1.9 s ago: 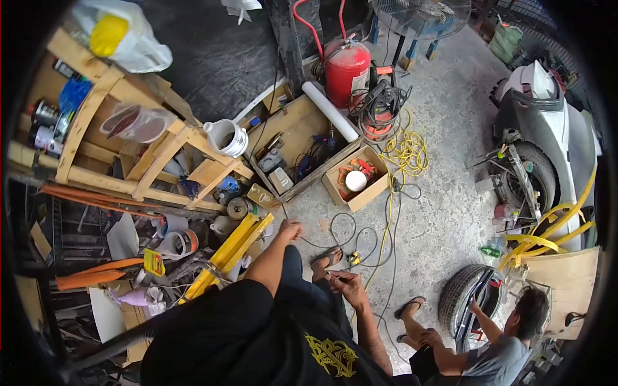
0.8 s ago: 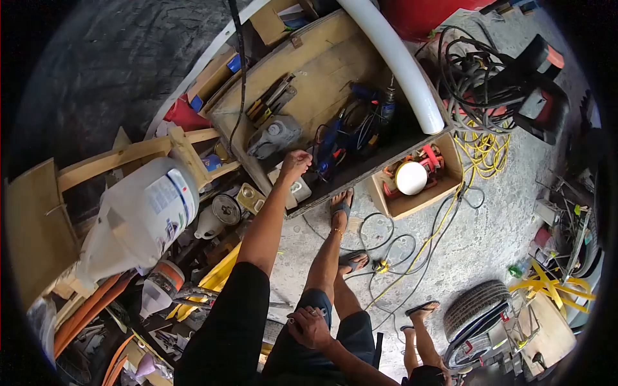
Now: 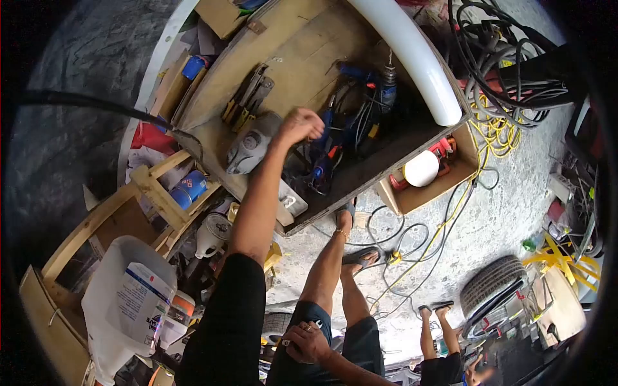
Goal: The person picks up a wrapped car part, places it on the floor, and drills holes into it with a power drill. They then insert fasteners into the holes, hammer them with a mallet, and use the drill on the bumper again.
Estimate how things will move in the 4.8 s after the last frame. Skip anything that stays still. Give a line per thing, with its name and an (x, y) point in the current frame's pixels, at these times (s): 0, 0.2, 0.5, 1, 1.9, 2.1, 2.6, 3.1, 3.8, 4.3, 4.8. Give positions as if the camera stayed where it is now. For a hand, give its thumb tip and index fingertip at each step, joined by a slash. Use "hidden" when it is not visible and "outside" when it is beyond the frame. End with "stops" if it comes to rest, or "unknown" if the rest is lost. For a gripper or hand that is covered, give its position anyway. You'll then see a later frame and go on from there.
black rubber mallet: hidden hidden hidden hidden hidden hidden (378, 124) (378, 174) (445, 348) (437, 333) hidden
small metal wrench: (307, 327) (310, 327) (310, 325) (315, 324) hidden hidden hidden hidden hidden (455, 349) hidden
blue corded tool with orange trigger: (323, 168) (325, 155) (315, 148) (310, 152) (310, 152) (310, 152) hidden hidden hidden hidden hidden
left hand: (316, 121)/(319, 124) (353, 161)/(349, 164) (305, 130)/(304, 126) (354, 135)/(354, 131) (413, 107)/(410, 101) (402, 102)/(398, 94) (380, 130)/(384, 117) (381, 185)/(392, 150) (427, 350)/(473, 330) (413, 356)/(453, 315) (455, 342)/(463, 306)
right hand: (291, 345)/(286, 338) (294, 342)/(290, 337) (293, 345)/(290, 336) (296, 345)/(294, 335) (298, 341)/(296, 331) (309, 345)/(307, 334) (319, 353)/(317, 348) (356, 372)/(357, 362) outside/(391, 384) (437, 364)/(457, 340) (421, 345)/(420, 339)

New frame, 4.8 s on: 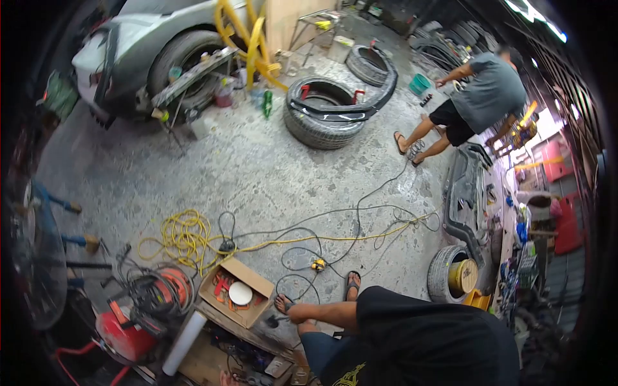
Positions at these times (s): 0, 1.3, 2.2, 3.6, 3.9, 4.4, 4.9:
black rubber mallet: hidden (452, 196) (412, 218) (406, 220) stops
left hand: (228, 371)/(224, 364) (454, 201)/(454, 200) (417, 224)/(415, 227) (411, 227)/(410, 229) stops
right hand: (293, 321)/(294, 317) (556, 228)/(556, 232) (569, 174)/(571, 171) (577, 171)/(581, 167) (578, 174)/(583, 170) (580, 178)/(585, 176) (581, 180)/(587, 179)

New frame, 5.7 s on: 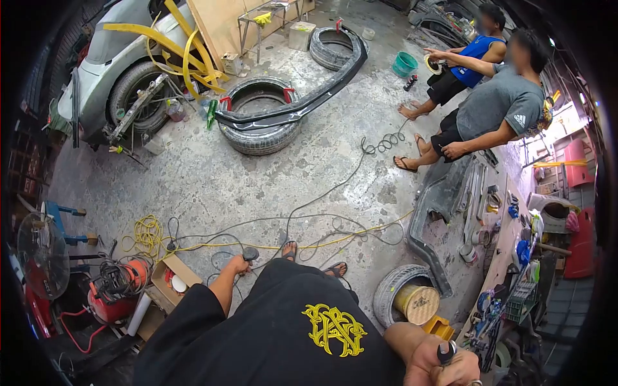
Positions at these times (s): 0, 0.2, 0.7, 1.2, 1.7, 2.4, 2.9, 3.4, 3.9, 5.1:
small metal wrench: (446, 351) (451, 351) (448, 354) (440, 356) (442, 350) (424, 350) (391, 343) (370, 309) (337, 264) (360, 292)
right hand: (470, 367)/outside (478, 376)/(499, 383) outside outside outside outside outside (377, 357)/(362, 369) (336, 262)/(334, 264) (357, 291)/(361, 289)

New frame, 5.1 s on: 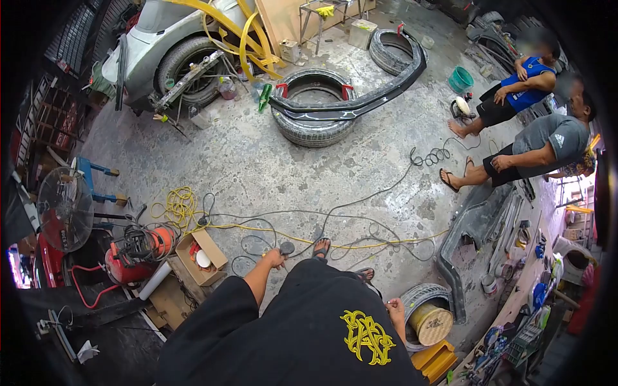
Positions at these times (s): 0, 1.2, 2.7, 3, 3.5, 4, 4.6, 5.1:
black rubber mallet: (286, 249) (459, 299) (523, 279) (531, 291) (538, 298) (520, 301) (515, 301) (524, 309)
small metal wrench: (388, 305) hidden hidden hidden hidden (501, 318) (508, 312) (505, 314)
left hand: (285, 257)/(286, 261) (452, 306)/(444, 303) (521, 283)/(521, 283) (530, 294)/(529, 294) (537, 300)/(536, 300) (520, 304)/(519, 301) (513, 302)/(514, 301) (521, 311)/(519, 310)
right hand: (386, 303)/(390, 302) (402, 365)/(399, 366) (494, 339)/(491, 340) (509, 326)/(507, 326) (519, 322)/(517, 324) (509, 318)/(508, 318) (512, 314)/(512, 317) (497, 306)/(495, 307)

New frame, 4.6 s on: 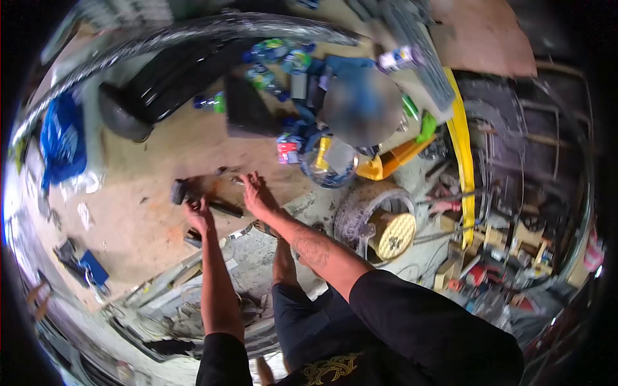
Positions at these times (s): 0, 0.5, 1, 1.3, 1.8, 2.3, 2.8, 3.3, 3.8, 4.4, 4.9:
black rubber mallet: (191, 196) (215, 224) (382, 274) (370, 257) (393, 250) (412, 269) (363, 315) (324, 329) (315, 317) stops
small metal wrench: (238, 180) (254, 185) (254, 185) hidden hidden hidden hidden hidden hidden hidden hidden
gray car bumper: (183, 352) (183, 352) (183, 352) (183, 352) (183, 352) (183, 352) (183, 352) (262, 333) (263, 323) stops
left hand: (203, 197)/(195, 196) (229, 217)/(225, 211) (385, 272)/(380, 281) (372, 258)/(365, 268) (394, 252)/(386, 259) (410, 274)/(405, 274) (360, 319)/(356, 318) (321, 334)/(318, 331) (313, 322)/(309, 320) stops
right hand: (246, 193)/(244, 176) (354, 282)/(354, 276) (401, 262)/(398, 260) (382, 229)/(383, 226) (394, 238)/(392, 236) (391, 276)/(391, 276) (308, 336)/(306, 334) (284, 355)/(283, 354) (281, 347)/(280, 347) stops

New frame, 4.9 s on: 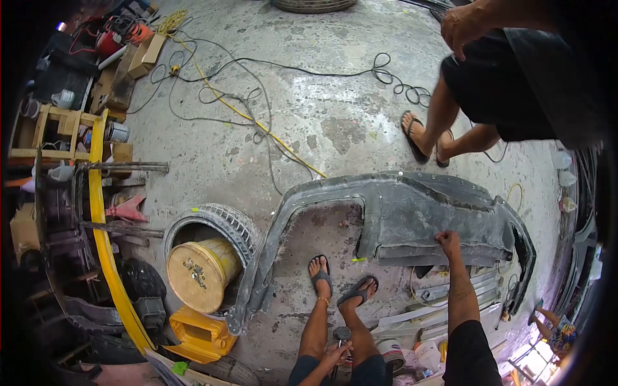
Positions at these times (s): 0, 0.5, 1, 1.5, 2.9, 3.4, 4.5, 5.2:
black rubber mallet: (342, 338) (342, 337) (346, 341) (351, 326) (409, 306) (409, 306) (409, 305) (417, 303)
left hand: (350, 344)/(351, 351) (351, 343)/(351, 351) (353, 346)/(352, 352) (358, 331)/(357, 338) (417, 316)/(413, 325) (416, 316)/(413, 324) (417, 315)/(412, 324) (422, 313)/(418, 320)

